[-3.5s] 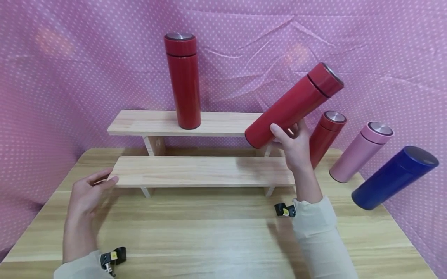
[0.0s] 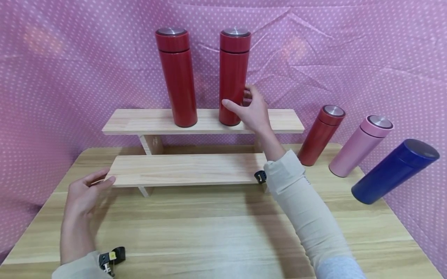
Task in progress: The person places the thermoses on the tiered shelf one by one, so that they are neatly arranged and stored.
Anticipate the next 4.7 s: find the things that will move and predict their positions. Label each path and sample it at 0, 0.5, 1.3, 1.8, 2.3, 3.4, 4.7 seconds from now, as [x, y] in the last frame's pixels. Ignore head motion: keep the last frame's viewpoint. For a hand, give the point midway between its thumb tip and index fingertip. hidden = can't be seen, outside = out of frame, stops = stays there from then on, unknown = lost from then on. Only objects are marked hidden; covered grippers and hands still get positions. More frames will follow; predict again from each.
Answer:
right hand: [229, 93] [234, 98] [251, 102] [268, 103] [287, 111] [314, 127] [315, 144]

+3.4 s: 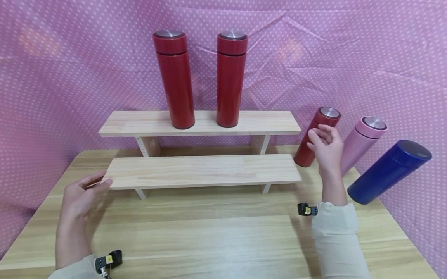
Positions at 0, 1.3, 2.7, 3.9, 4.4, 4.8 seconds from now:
red thermos: [315, 136] [315, 136] [313, 135] [318, 123] [318, 110] [321, 108]
right hand: [309, 129] [312, 145] [307, 145] [309, 135] [307, 126] [311, 122]

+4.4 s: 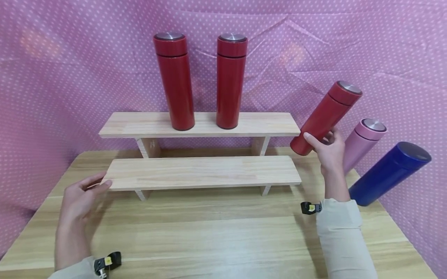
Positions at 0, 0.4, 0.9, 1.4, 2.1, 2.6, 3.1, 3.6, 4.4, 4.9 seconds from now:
red thermos: [325, 119] [331, 115] [337, 110] [341, 103] [343, 97] [330, 96] [322, 90] [311, 89] [296, 85] [285, 83]
right hand: [309, 130] [314, 126] [319, 122] [322, 118] [320, 112] [309, 110] [301, 105] [292, 102] [281, 97] [273, 97]

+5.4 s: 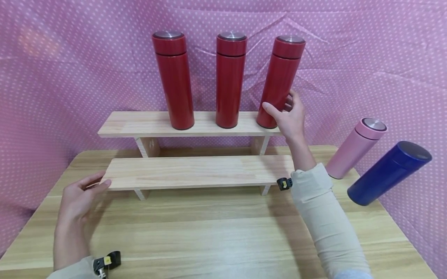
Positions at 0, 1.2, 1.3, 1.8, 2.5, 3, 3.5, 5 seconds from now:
right hand: [270, 95] [291, 107] [293, 107] [306, 113] [328, 119] [345, 120] [372, 123] unknown

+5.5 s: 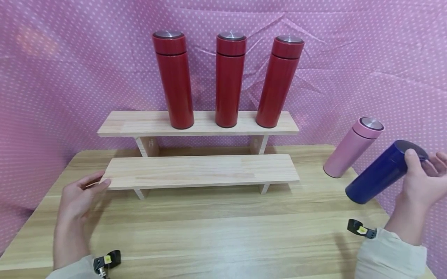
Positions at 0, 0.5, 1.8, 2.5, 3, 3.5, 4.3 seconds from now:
blue thermos: [386, 172] [386, 172] hidden hidden [384, 172] [386, 165] [376, 153]
right hand: [418, 152] [398, 162] unknown

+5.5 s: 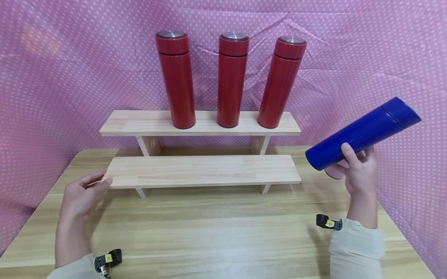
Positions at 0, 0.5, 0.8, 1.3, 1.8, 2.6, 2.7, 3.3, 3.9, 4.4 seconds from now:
blue thermos: [362, 134] [348, 133] [343, 131] [331, 132] [319, 131] [288, 133] [284, 133] [261, 131] [247, 129] [234, 130]
right hand: [345, 139] [332, 139] [326, 139] [316, 137] [305, 137] [277, 139] [273, 139] [252, 137] [239, 136] [227, 138]

